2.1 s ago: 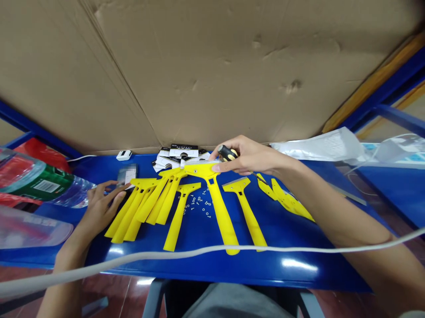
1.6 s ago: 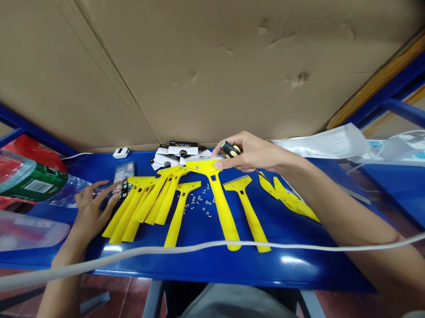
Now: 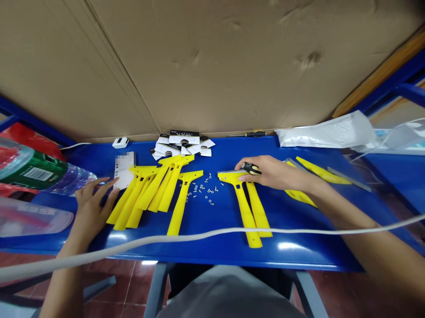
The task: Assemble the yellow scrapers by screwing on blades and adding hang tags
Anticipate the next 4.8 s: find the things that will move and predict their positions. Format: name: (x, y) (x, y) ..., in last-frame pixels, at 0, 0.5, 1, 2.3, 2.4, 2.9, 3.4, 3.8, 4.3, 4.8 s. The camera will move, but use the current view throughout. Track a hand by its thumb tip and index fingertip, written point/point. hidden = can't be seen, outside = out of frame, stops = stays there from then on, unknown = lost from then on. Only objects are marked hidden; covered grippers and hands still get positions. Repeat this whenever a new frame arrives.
black and yellow screwdriver: (251, 169) (251, 169) (252, 171) (234, 172) (225, 180) (221, 185) (222, 170) (252, 143) (272, 146) (274, 145)
small silver screw: hidden hidden hidden hidden hidden hidden hidden (220, 145) (231, 145) (231, 145)
left hand: (115, 188)/(117, 179) (118, 193)/(123, 188) (118, 193)/(124, 186) (116, 195)/(125, 187) (115, 195)/(125, 186) (118, 195)/(127, 183) (116, 194)/(124, 187) (114, 192)/(125, 188) (125, 180)/(121, 168) (127, 178)/(125, 168)
right hand: (239, 177)/(236, 172) (240, 178)/(238, 173) (242, 178)/(239, 172) (226, 181)/(225, 178) (221, 187)/(219, 185) (223, 187)/(215, 190) (218, 174)/(212, 175) (228, 147)/(221, 150) (241, 153)/(233, 155) (243, 154)/(233, 156)

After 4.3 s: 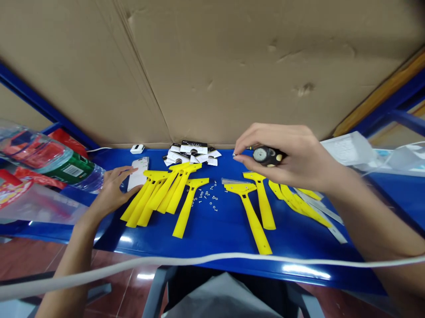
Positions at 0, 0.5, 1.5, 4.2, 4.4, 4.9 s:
black and yellow screwdriver: (267, 156) (268, 156) (274, 142) (242, 173) stops
metal scraper blade: (236, 181) (236, 181) (236, 181) (228, 184) stops
small silver screw: (234, 155) (235, 155) (243, 146) hidden hidden hidden
left hand: (139, 182)/(137, 171) (141, 180)/(140, 171) (133, 186)/(135, 183) (129, 197)/(138, 183) (133, 190)/(138, 185) (134, 190)/(137, 185)
right hand: (242, 161)/(236, 162) (244, 162)/(236, 163) (249, 149)/(248, 150) (234, 183)/(234, 182) stops

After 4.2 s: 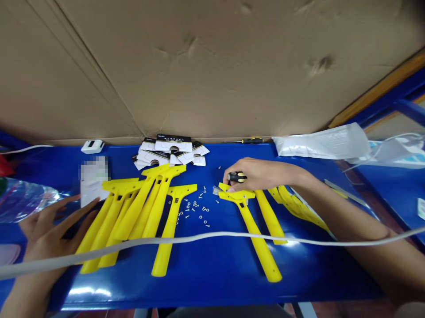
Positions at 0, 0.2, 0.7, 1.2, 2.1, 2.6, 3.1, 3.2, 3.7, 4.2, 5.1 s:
yellow scraper: (252, 227) (250, 226) (251, 228) (255, 236) stops
black and yellow screwdriver: (236, 178) (236, 178) (237, 178) (234, 185) (224, 176) (229, 166) (286, 124) (288, 124) (278, 131) (274, 133) (293, 127)
metal scraper blade: (220, 190) (219, 190) (219, 190) (222, 193) (221, 185) (230, 184) (248, 147) (249, 147) (244, 155) (243, 156) (248, 146)
left hand: (84, 220)/(96, 198) (87, 214)/(96, 201) (87, 213)/(95, 202) (84, 213)/(98, 201) (88, 217)/(99, 194) (83, 213)/(84, 191) (93, 202)/(92, 188) (94, 202)/(96, 188) (99, 199)/(104, 187) (100, 199)/(104, 182) (99, 199)/(103, 184)
right hand: (228, 192)/(227, 189) (227, 193)/(225, 190) (228, 195)/(226, 191) (224, 200)/(232, 196) (218, 190)/(223, 181) (216, 178)/(223, 174) (242, 127)/(250, 114) (244, 126)/(250, 120) (237, 134)/(244, 133) (235, 137)/(242, 136) (248, 125)/(259, 130)

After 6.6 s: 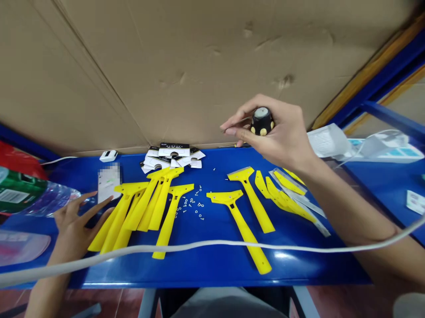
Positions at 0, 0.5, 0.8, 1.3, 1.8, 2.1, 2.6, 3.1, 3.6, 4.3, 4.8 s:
black and yellow screwdriver: (262, 122) (224, 165) (224, 175) (225, 179) (234, 136) (239, 136) (240, 138) (243, 138) (245, 137) (248, 134) (241, 139)
metal scraper blade: (238, 123) (214, 175) (217, 184) (216, 186) (207, 132) (208, 144) (211, 149) (214, 148) (216, 147) (215, 138) (213, 142)
right hand: (226, 130)/(234, 125) (215, 177)/(215, 172) (218, 183)/(220, 185) (224, 184)/(222, 186) (212, 147)/(218, 136) (218, 141)/(224, 144) (223, 147)/(226, 150) (228, 144)/(229, 147) (229, 144)/(230, 148) (226, 143)/(230, 144) (223, 149)/(225, 148)

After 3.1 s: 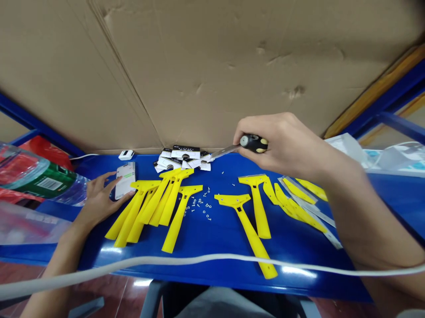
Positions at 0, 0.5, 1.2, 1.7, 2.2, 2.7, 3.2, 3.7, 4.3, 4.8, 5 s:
yellow scraper: (249, 229) (249, 229) (249, 229) (249, 229) (249, 229) (249, 229) (249, 229) (249, 229) (242, 228) (234, 220) (222, 217)
black and yellow screwdriver: (253, 143) (255, 142) (258, 140) (251, 144) (253, 144) (253, 143) (256, 134) (228, 175) (230, 178) (236, 163) (248, 147)
metal scraper blade: (226, 151) (228, 150) (227, 142) (225, 145) (226, 146) (225, 142) (228, 135) (220, 184) (221, 183) (221, 161) (230, 140)
left hand: (129, 189)/(123, 177) (121, 201)/(122, 199) (127, 189)/(124, 179) (129, 175)/(129, 166) (129, 176)/(129, 169) (127, 177)/(126, 167) (138, 177)/(138, 174) (256, 248)/(231, 203) (240, 228)/(235, 197) (235, 213)/(235, 191) (230, 202)/(219, 185)
right hand: (239, 148)/(240, 151) (240, 148)/(241, 151) (237, 146)/(240, 148) (234, 153)/(236, 152) (235, 152)/(236, 151) (235, 152)/(230, 144) (234, 144)/(236, 144) (229, 188)/(233, 185) (233, 205)/(235, 187) (231, 190)/(239, 177) (229, 166)/(239, 161)

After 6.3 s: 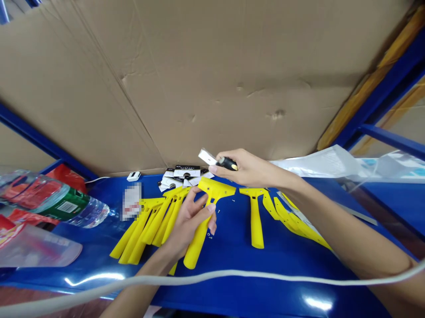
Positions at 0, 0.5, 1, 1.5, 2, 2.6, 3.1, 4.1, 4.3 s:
metal scraper blade: (209, 158) (206, 173) (205, 175) (208, 177) (207, 177) (210, 178) (212, 173) (212, 172) (216, 177)
right hand: (207, 170)/(225, 174) (208, 180)/(218, 177) (206, 183)/(220, 182) (215, 181)/(215, 181) (215, 180)/(217, 183) (212, 184)/(215, 183) (210, 177)/(214, 173) (209, 176)/(212, 171) (217, 179)/(216, 177)

